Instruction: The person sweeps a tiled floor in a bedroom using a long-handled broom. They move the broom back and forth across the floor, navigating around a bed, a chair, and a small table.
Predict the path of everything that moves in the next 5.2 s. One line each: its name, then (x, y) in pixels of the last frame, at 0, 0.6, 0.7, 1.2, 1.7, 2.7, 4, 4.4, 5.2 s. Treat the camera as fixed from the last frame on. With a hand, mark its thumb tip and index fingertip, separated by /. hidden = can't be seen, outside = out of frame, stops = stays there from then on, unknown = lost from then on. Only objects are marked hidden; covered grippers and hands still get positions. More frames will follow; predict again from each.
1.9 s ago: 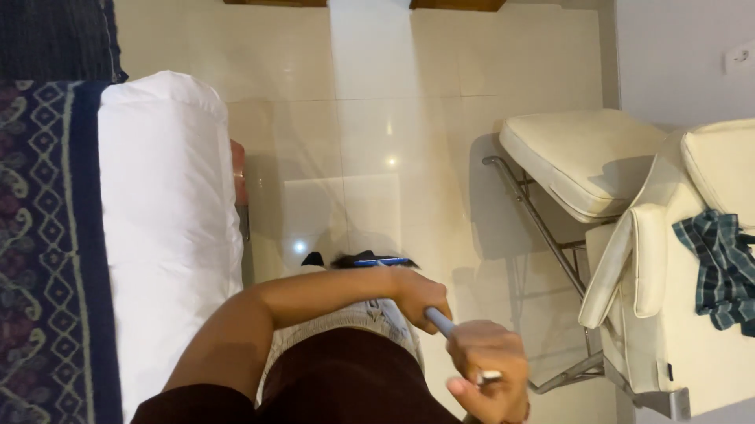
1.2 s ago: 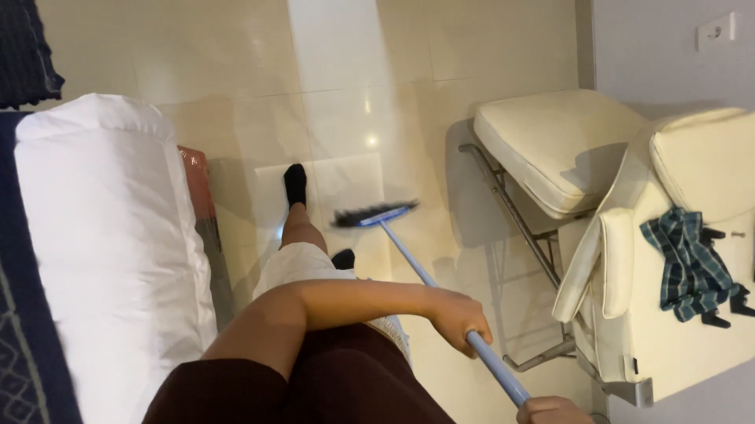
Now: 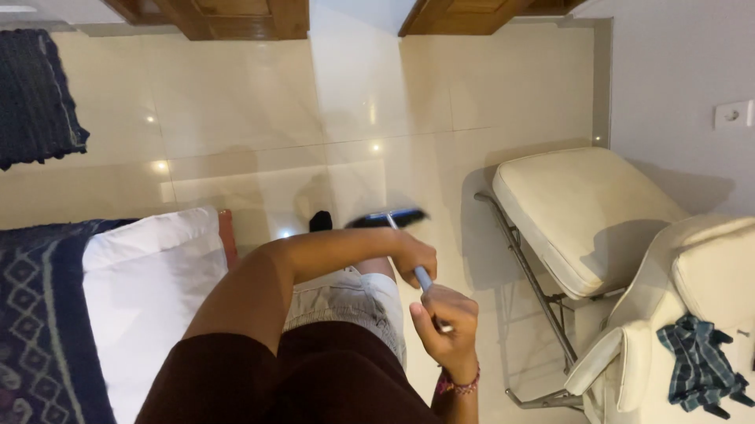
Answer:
long-handled broom with blue head and black bristles: (401, 241) (321, 195) (288, 206) (381, 95) (327, 176) (463, 72) outside (384, 8) (383, 311)
left hand: (415, 283)/(415, 281) (397, 200)/(386, 189) (365, 203)/(358, 191) (442, 118)/(434, 112) (393, 187)/(387, 176) (456, 121)/(449, 119) (357, 36)/(362, 29) (371, 109)/(371, 98) (351, 339)/(357, 335)
right hand: (413, 309)/(437, 334) (481, 186)/(492, 201) (407, 176)/(421, 191) (472, 134)/(492, 143) (440, 139)/(477, 126) (491, 36)/(522, 51) outside (414, 99)/(406, 131) unknown

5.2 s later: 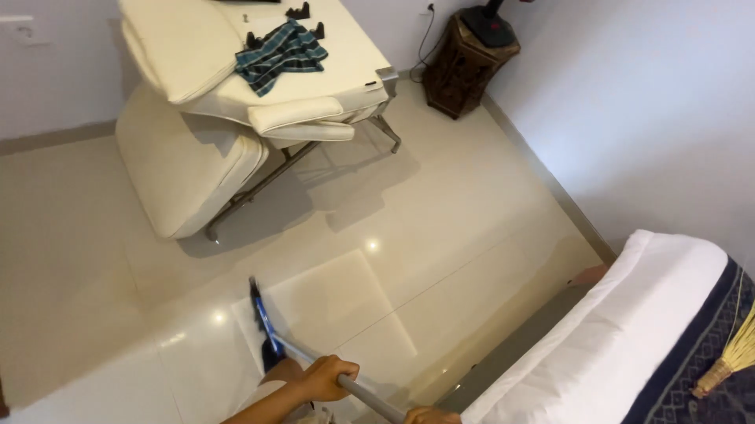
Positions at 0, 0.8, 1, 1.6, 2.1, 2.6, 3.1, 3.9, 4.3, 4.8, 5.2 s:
long-handled broom with blue head and black bristles: (313, 363) (382, 245) (415, 217) (491, 84) (495, 28) (443, 51) (501, 36) (515, 85) (525, 77) (509, 90) (541, 97)
left hand: (348, 385)/(340, 384) (409, 255)/(409, 252) (444, 229)/(438, 221) (489, 125)/(489, 120) (490, 77)/(491, 71) (425, 102)/(429, 101) (496, 81)/(494, 78) (497, 130)/(501, 132) (530, 98)/(530, 100) (488, 131)/(491, 132) (542, 119)/(546, 117)

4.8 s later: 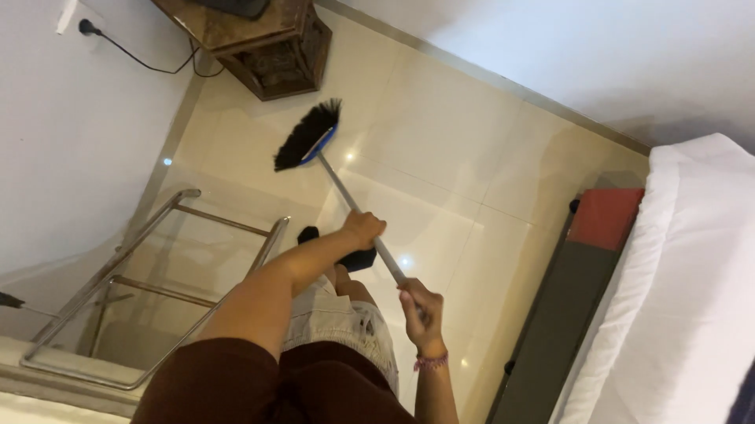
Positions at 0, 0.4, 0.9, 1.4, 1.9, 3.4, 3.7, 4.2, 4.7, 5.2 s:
long-handled broom with blue head and black bristles: (353, 206) (414, 252) (322, 232) (465, 274) (412, 113) (508, 151) (575, 244) (709, 103) (667, 168) outside
left hand: (370, 238)/(375, 234) (438, 294)/(442, 295) (346, 273)/(350, 267) (462, 320)/(466, 321) (396, 182)/(404, 179) (448, 202)/(459, 204) (496, 276)/(506, 278) (587, 162)/(594, 167) (558, 176)/(568, 182) (630, 178)/(633, 179)
right hand: (404, 290)/(402, 306) (459, 377)/(458, 393) (400, 358)/(425, 359) (482, 423)/outside (425, 223)/(446, 249) (536, 217)/(521, 244) (589, 217)/(586, 232) outside outside/(749, 105) outside

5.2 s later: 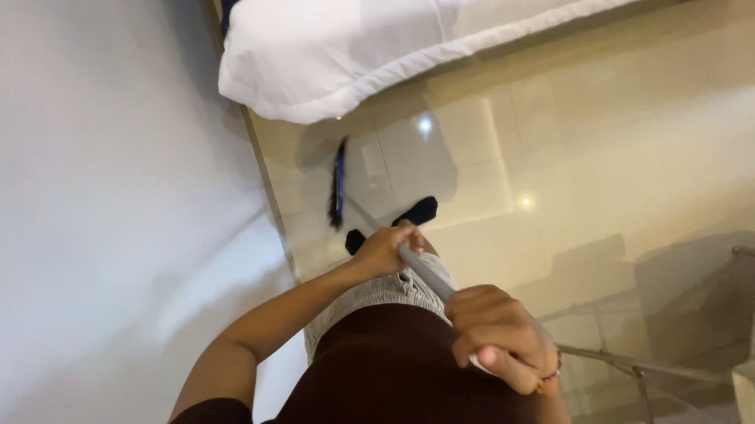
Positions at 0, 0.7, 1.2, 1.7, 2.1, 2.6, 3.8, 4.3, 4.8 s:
long-handled broom with blue head and black bristles: (376, 226) (541, 158) (459, 188) (595, 175) (575, 155) (516, 98) (464, 300) (548, 215) (609, 230)
left hand: (421, 254)/(418, 249) (534, 206)/(538, 202) (458, 229)/(451, 223) (574, 231)/(575, 221) (559, 220)/(553, 209) (481, 168)/(491, 157) (368, 283)/(387, 282) (462, 195)/(474, 202) (494, 236)/(510, 232)
right hand: (470, 344)/(461, 363) (565, 226)/(583, 247) (597, 252)/(583, 262) (674, 248)/(679, 269) (707, 300)/(714, 322) (626, 106)/(621, 136) (470, 233)/(425, 252) (619, 193)/(563, 201) (698, 239)/(644, 224)

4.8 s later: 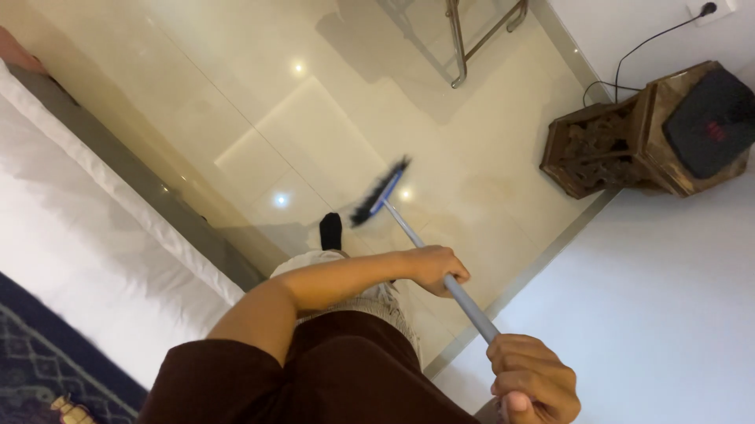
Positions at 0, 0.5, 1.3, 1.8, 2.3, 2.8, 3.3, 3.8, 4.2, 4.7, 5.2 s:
long-handled broom with blue head and black bristles: (419, 244) (340, 179) (548, 136) (436, 81) (579, 112) (491, 71) outside outside outside outside outside
left hand: (446, 286)/(438, 280) (353, 222)/(352, 218) (542, 194)/(541, 186) (439, 135)/(442, 132) (576, 177)/(576, 171) (476, 138)/(479, 131) (513, 38)/(506, 32) (425, 32)/(421, 26) outside (347, 28)/(346, 18) outside
right hand: (498, 382)/(487, 392) (331, 252)/(354, 272) (598, 183)/(591, 199) (543, 131)/(549, 152) (704, 155)/(688, 178) (555, 96)/(574, 119) outside/(611, 5) outside outside outside outside

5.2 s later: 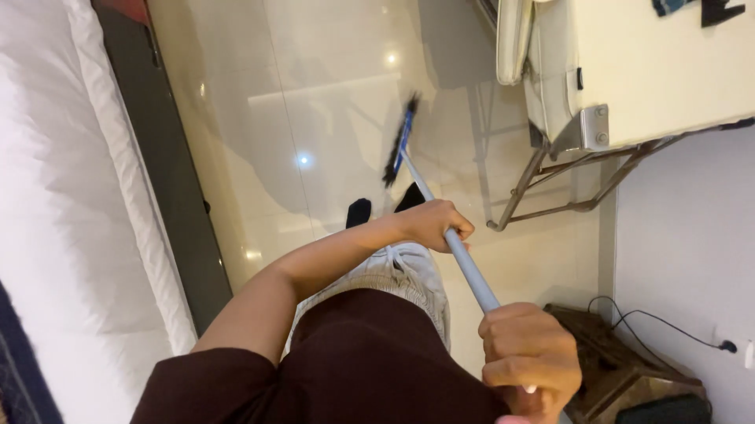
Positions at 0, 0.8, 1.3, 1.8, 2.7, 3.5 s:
long-handled broom with blue head and black bristles: (429, 198) (417, 174) (419, 170) (429, 173) (463, 167) (469, 66)
left hand: (461, 244)/(444, 236) (445, 201)/(439, 197) (449, 197)/(433, 194) (454, 197)/(439, 196) (462, 208)/(452, 198) (472, 148)/(462, 141)
right hand: (496, 409)/(490, 385) (727, 325)/(726, 315) unknown

